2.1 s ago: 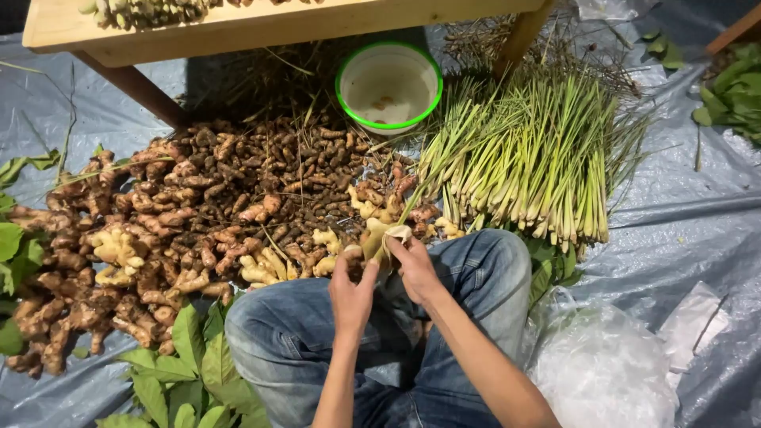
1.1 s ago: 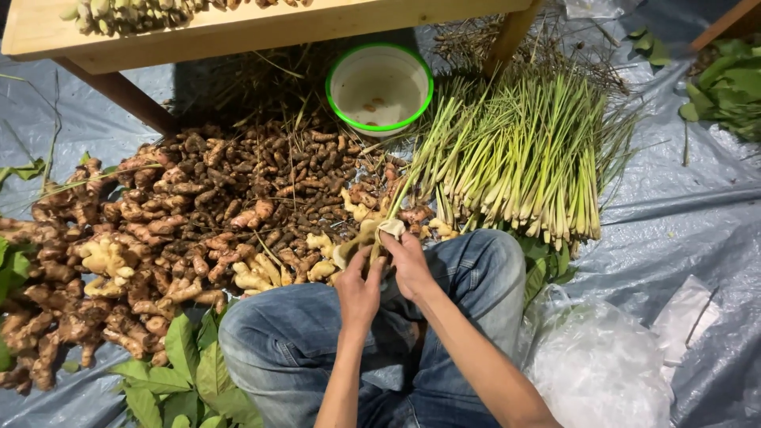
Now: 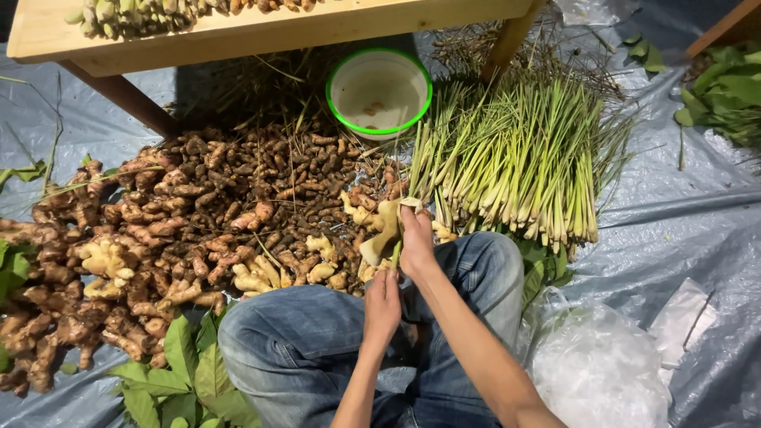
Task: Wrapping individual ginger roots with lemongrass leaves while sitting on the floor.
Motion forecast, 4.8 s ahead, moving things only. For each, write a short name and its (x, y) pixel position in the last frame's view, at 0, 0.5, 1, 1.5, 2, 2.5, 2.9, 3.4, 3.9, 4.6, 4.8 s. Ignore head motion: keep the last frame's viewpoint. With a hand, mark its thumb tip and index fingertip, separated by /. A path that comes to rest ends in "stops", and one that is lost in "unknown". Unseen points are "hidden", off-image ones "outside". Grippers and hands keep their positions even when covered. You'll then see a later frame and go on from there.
stained beige cloth: (386, 226) (392, 221) (396, 220) (418, 186) (463, 161) (375, 244) (379, 238) (394, 220) (419, 185) (429, 192) (390, 235)
lemongrass stalk with dry outer leaves: (407, 196) (407, 202) (410, 215) (420, 220) (349, 225) (357, 199) (379, 213) (389, 229) (396, 233) (342, 217) (340, 208)
left hand: (393, 269)/(398, 286) (399, 273)/(406, 287) (399, 285)/(404, 297) (394, 296)/(397, 310) (354, 281)/(369, 294) (360, 250)/(376, 262) (381, 270)/(390, 287) (385, 286)/(393, 295) (386, 292)/(392, 297) (346, 270)/(356, 265) (339, 252)/(357, 259)
right hand: (405, 211)/(401, 210) (411, 200)/(405, 201) (411, 198)/(402, 197) (435, 163)/(426, 165) (495, 140)/(472, 131) (373, 249)/(371, 236) (375, 228)/(374, 227) (403, 208)/(401, 208) (432, 167)/(427, 171) (441, 167)/(443, 170) (385, 226)/(383, 218)

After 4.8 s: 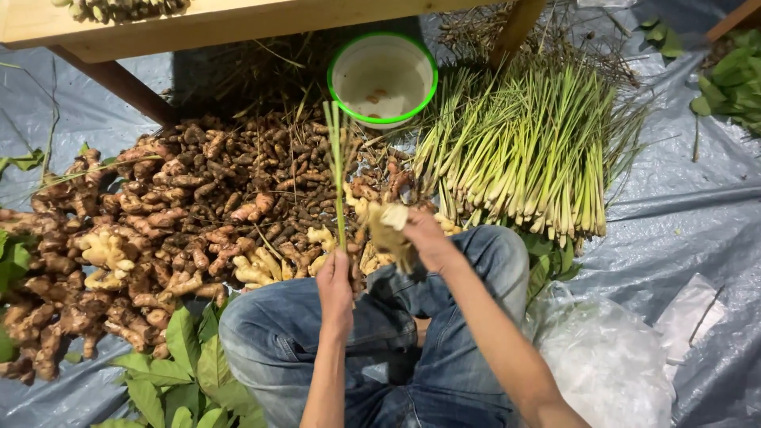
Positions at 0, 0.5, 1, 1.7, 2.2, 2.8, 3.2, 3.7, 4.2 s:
stained beige cloth: (390, 231) (368, 237) (374, 242) (371, 238) (378, 227) (388, 212) (411, 184) (467, 147) (360, 247)
lemongrass stalk with dry outer leaves: (339, 202) (354, 206) (353, 200) (384, 208) (392, 221) (395, 232) (403, 231) (328, 223) (347, 194)
left hand: (338, 248)/(356, 255) (348, 249)/(369, 255) (347, 248)/(367, 249) (369, 251)/(383, 269) (377, 261)/(392, 276) (378, 283)/(390, 290) (368, 297)/(381, 304) (330, 273)/(346, 275) (355, 254)/(360, 254)
right hand: (385, 222)/(384, 213) (365, 226)/(360, 229) (370, 246)/(369, 229) (376, 225)/(371, 224) (393, 203)/(387, 208) (409, 188)/(403, 194) (433, 157)/(425, 156) (489, 117)/(467, 126) (353, 242)/(353, 232)

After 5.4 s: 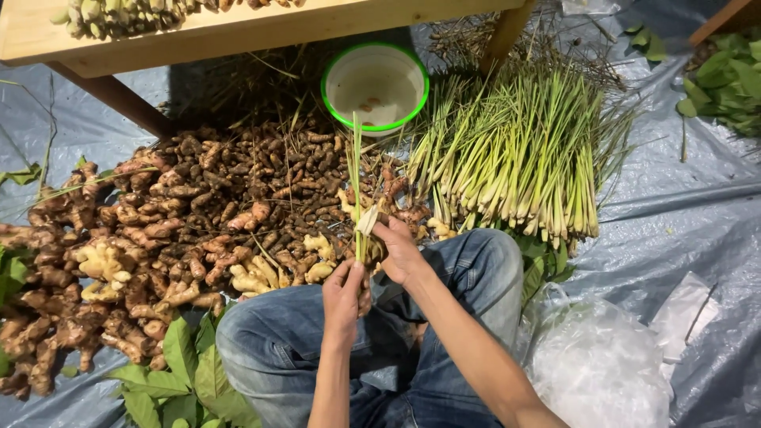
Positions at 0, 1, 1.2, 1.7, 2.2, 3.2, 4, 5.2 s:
stained beige cloth: (370, 232) (407, 182) (434, 163) (372, 246) (366, 260) (366, 278) (371, 272) (368, 267)
lemongrass stalk with dry outer leaves: (358, 212) (366, 232) (341, 235) (305, 214) (313, 214) (300, 216) (304, 203) (303, 196)
left hand: (357, 262)/(368, 268) (354, 290)/(366, 289) (341, 289)/(350, 288) (340, 244)/(336, 241) (344, 244)/(340, 242) (335, 242)/(341, 236) (339, 241)/(343, 236) (335, 240)/(331, 235)
right hand: (365, 221)/(368, 220) (418, 161)/(422, 154) (454, 136)/(448, 135) (370, 236)/(369, 233) (365, 249)/(362, 253) (365, 268)/(361, 270) (369, 264)/(368, 268) (365, 263)/(367, 252)

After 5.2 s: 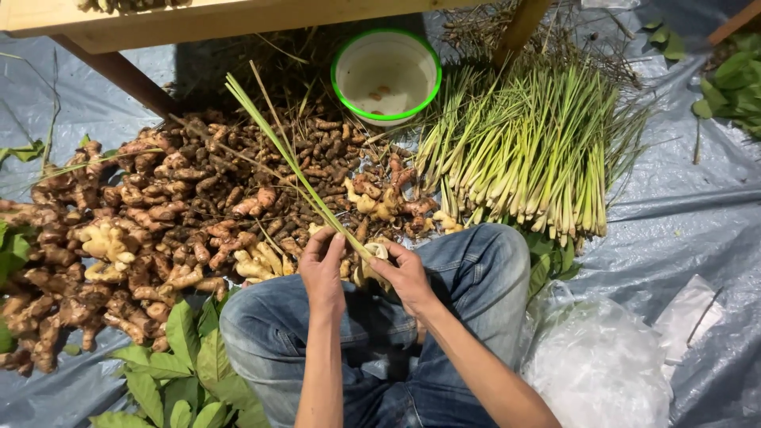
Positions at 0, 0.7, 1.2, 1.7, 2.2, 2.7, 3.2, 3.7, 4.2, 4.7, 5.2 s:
lemongrass stalk with dry outer leaves: (309, 188) (302, 195) (303, 197) (300, 199) (294, 205) (296, 207) (305, 211) (317, 211) (326, 215) (339, 213) (344, 218)
left hand: (340, 234)/(336, 229) (335, 231)/(332, 231) (332, 232)/(331, 228) (333, 236)/(329, 226) (336, 240)/(326, 224) (335, 242)/(324, 225) (333, 238)/(330, 217) (338, 236)/(338, 228) (346, 237)/(345, 231) (355, 240)/(354, 232) (352, 247)/(352, 240)
right hand: (369, 258)/(371, 247) (376, 258)/(376, 251) (375, 258)/(377, 250) (376, 259)/(378, 249) (377, 261)/(380, 250) (380, 259)/(380, 250) (381, 262)/(376, 258) (367, 262)/(364, 266) (372, 251)/(366, 256) (368, 261)/(367, 258) (375, 247)/(370, 251)

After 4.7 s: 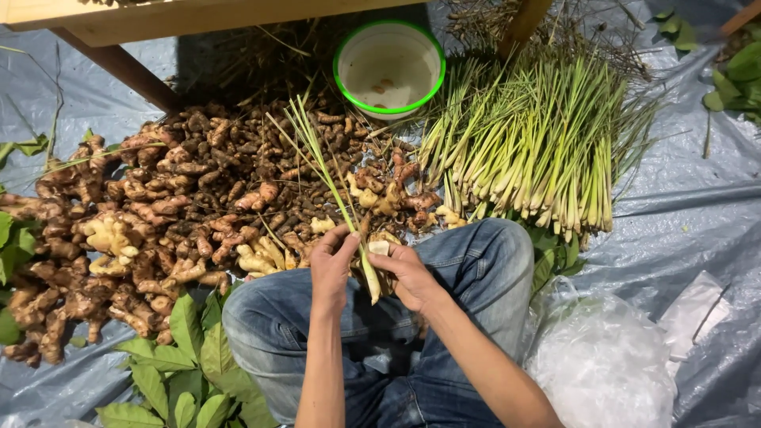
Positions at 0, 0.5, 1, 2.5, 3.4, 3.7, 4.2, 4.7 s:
stained beige cloth: (378, 258) (375, 255) (370, 266) (374, 281) outside outside outside outside
lemongrass stalk with dry outer leaves: (341, 207) (347, 211) (310, 214) (314, 184) outside outside outside outside
left hand: (358, 234)/(356, 226) (354, 241)/(354, 234) (341, 235)/(337, 228) (296, 177)/(317, 177) (233, 35)/(215, 2) (234, 70)/(224, 51) (230, 82)/(223, 63) (222, 80)/(218, 58)
right hand: (370, 255)/(369, 252) (378, 242)/(372, 245) (369, 260)/(367, 250) (371, 273)/(366, 275) outside outside outside outside

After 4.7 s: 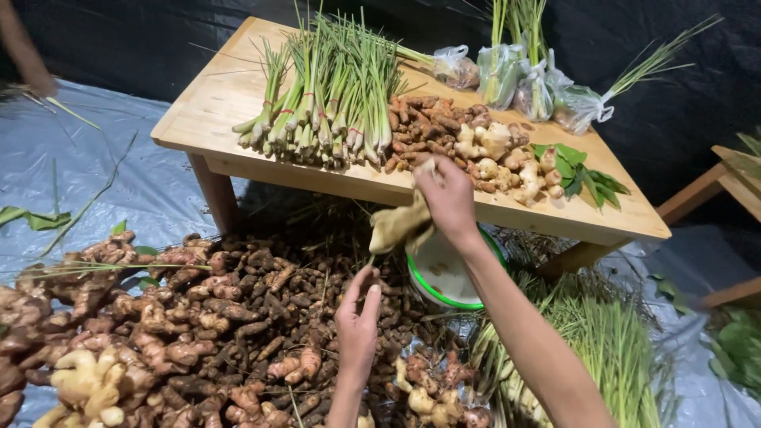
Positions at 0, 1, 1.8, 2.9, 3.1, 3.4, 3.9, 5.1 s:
stained beige cloth: (403, 218) (442, 403) (468, 413) outside outside outside outside outside
pale green lemongrass stalk: hidden hidden hidden (548, 349) (548, 349) (548, 349) (541, 349) (529, 351)
left hand: (377, 292)/(371, 265) outside outside outside/(439, 388) outside (403, 412)/(405, 412) (399, 413)/(400, 411) (398, 410)/(398, 413)
right hand: (417, 175)/(413, 161) (452, 372)/(449, 372) (480, 423)/outside outside/(429, 396) (460, 426)/(445, 400) (517, 402)/(519, 390) (506, 394)/(516, 383) (516, 367)/(530, 362)

